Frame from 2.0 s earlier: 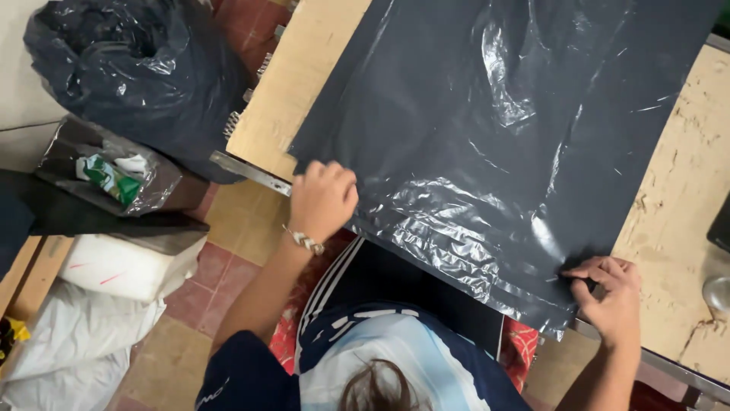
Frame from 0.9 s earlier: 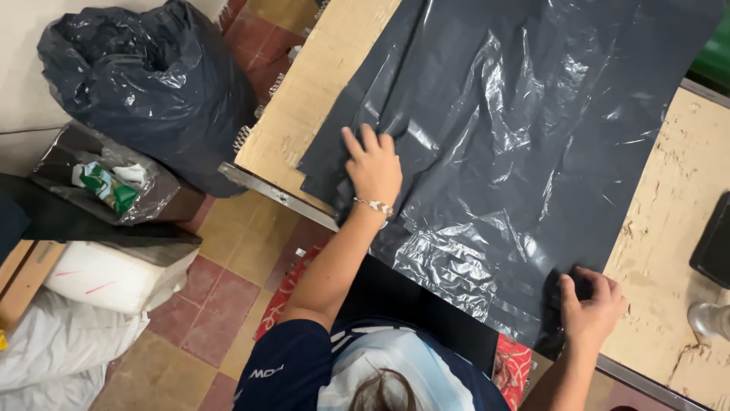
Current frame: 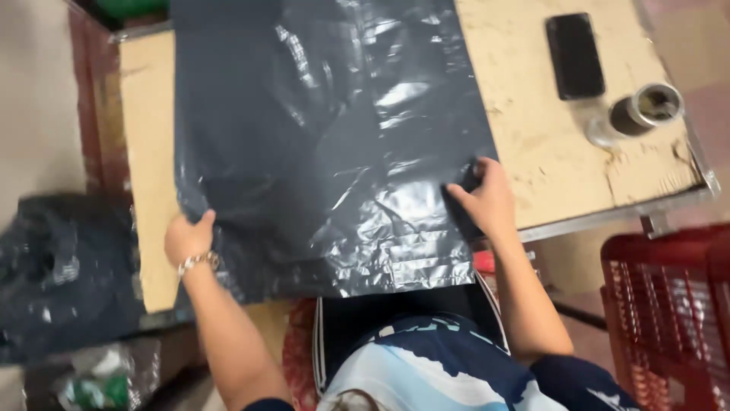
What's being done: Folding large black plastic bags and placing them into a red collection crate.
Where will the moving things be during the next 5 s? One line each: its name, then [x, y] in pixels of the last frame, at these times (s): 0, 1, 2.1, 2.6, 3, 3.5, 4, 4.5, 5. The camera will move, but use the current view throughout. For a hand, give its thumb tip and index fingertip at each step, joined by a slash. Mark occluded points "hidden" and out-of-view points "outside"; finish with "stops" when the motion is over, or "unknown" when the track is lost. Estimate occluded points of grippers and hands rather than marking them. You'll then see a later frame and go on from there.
large black plastic bag: [331, 131] [335, 122] [342, 121] [342, 107] [337, 158] [327, 43] [330, 84] [341, 125] [351, 145]
left hand: [209, 210]/[193, 218] [222, 218]/[211, 222] [241, 216]/[215, 221] [245, 206]/[238, 218] [197, 355]/[183, 332] [169, 124]/[170, 138] [210, 231]/[207, 238] [349, 268]/[321, 230] [290, 127]/[266, 98]
right hand: [451, 187]/[478, 163] [462, 166]/[475, 164] [467, 157]/[496, 143] [462, 146]/[472, 144] [650, 236]/[641, 198] [502, 48]/[504, 70] [503, 167]/[511, 175] [402, 261]/[392, 215] [407, 81]/[417, 49]

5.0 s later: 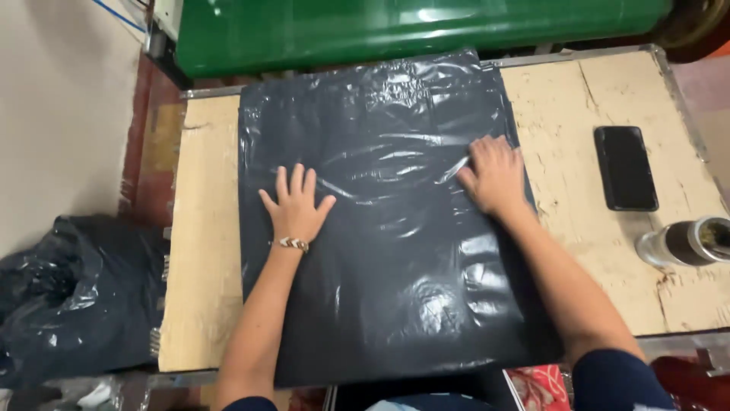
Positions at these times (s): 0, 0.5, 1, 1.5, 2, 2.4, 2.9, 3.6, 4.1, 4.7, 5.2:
large black plastic bag: [394, 223] [386, 215] [402, 219] [398, 250] [400, 254] [397, 223] [400, 249] [403, 253] [407, 251] [428, 241] [440, 246]
left hand: [337, 199]/[319, 169] [374, 183]/[367, 154] [313, 179]/[307, 150] [247, 196]/[238, 175] [243, 169]/[252, 156] [239, 164]/[233, 163] [271, 319]/[279, 336] [374, 257]/[357, 224] [313, 331]/[314, 320] [362, 270]/[359, 252] [397, 234]/[379, 228]
right hand: [457, 168]/[469, 140] [474, 102]/[502, 94] [512, 128]/[520, 101] [518, 177]/[513, 169] [532, 150]/[509, 138] [537, 135]/[537, 125] [538, 282]/[536, 285] [423, 239]/[435, 204] [385, 327]/[383, 288] [457, 311]/[443, 303] [483, 325]/[485, 317]

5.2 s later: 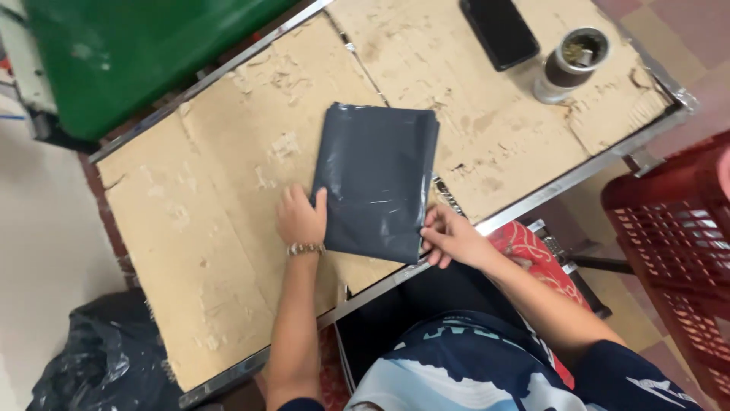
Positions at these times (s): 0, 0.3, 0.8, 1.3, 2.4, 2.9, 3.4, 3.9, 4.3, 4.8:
large black plastic bag: [374, 183] [384, 186] [640, 227] hidden outside outside outside hidden hidden hidden
large black plastic bag: hidden hidden hidden hidden hidden hidden hidden outside [182, 14] [171, 128]
left hand: [323, 191]/[306, 193] [360, 175]/[352, 168] [423, 234]/[419, 220] [346, 188]/[344, 186] [355, 191]/[352, 188] [347, 194]/[344, 191] [333, 184]/[332, 179] [207, 101]/[225, 101] [180, 88]/[203, 85] [211, 257]/[220, 236]
right hand: [421, 232]/[424, 224] [433, 218]/[452, 183] outside unknown

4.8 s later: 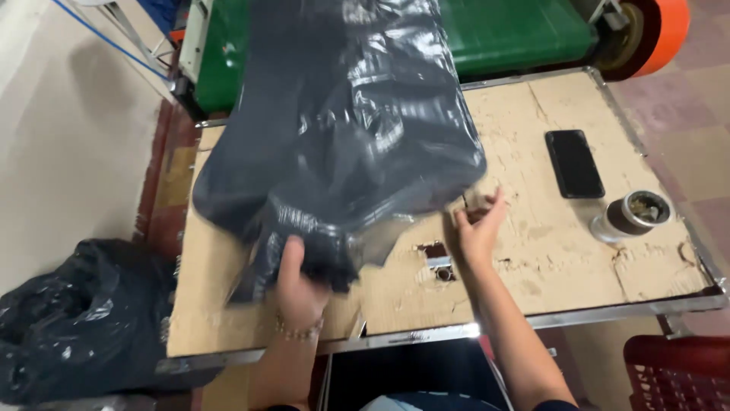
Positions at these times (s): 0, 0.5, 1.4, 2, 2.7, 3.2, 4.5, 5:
large black plastic bag: [342, 131] [337, 237] [363, 183] [360, 190] [363, 197] [361, 199] [366, 226] [370, 228]
left hand: [292, 240]/[300, 227] [188, 241]/[197, 226] [240, 281]/[238, 290] [367, 327]/[350, 287] [361, 200]/[350, 169] [362, 197]/[354, 168] [280, 194]/[273, 176] [247, 186]/[248, 183]
right hand: [458, 221]/[494, 189] [530, 292]/[535, 298] [513, 255]/[524, 234] [408, 320]/[404, 281] [381, 191]/[384, 164] [437, 120]/[462, 112] [472, 172]/[467, 164] [493, 161]/[472, 160]

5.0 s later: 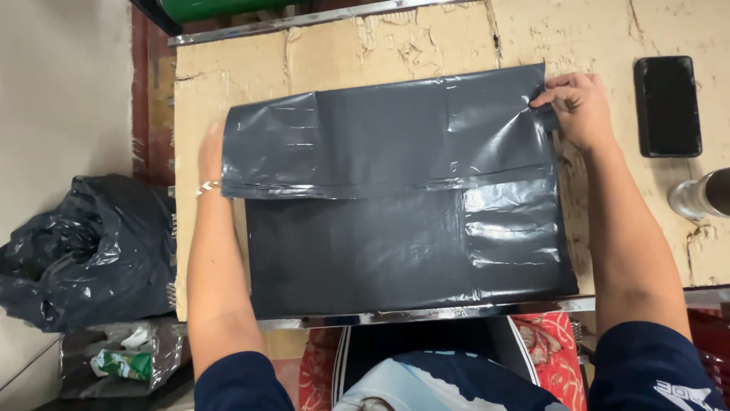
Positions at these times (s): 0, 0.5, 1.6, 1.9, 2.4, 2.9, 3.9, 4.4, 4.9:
large black plastic bag: [399, 196] [406, 195] [401, 186] [403, 184] [405, 174] [409, 210] [446, 199] [551, 294] hidden
left hand: [245, 133]/[246, 127] [259, 101]/[257, 99] [410, 219]/[402, 192] [321, 195]/[295, 171] [309, 175]/[277, 147] [368, 309]/[358, 303] [433, 159]/[421, 145] [598, 330]/[591, 311] [488, 211]/[491, 203]
right hand: [562, 104]/[535, 101] [520, 62]/[522, 55] [390, 232]/[391, 194] [456, 197]/[478, 155] [458, 144]/[488, 103] [375, 304]/[373, 276] [491, 286]/[502, 260] [640, 368]/[639, 350] unknown

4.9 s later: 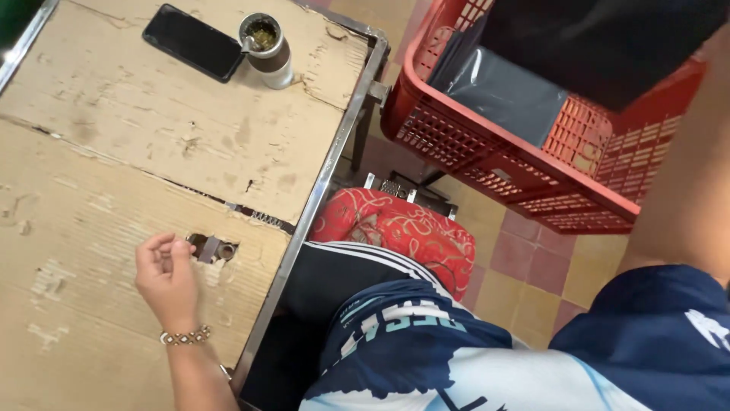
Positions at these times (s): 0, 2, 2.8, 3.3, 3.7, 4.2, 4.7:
left hand: [177, 243]/[171, 237] [182, 252]/[179, 248] [100, 319]/[99, 320] [104, 320]/[103, 322] stops

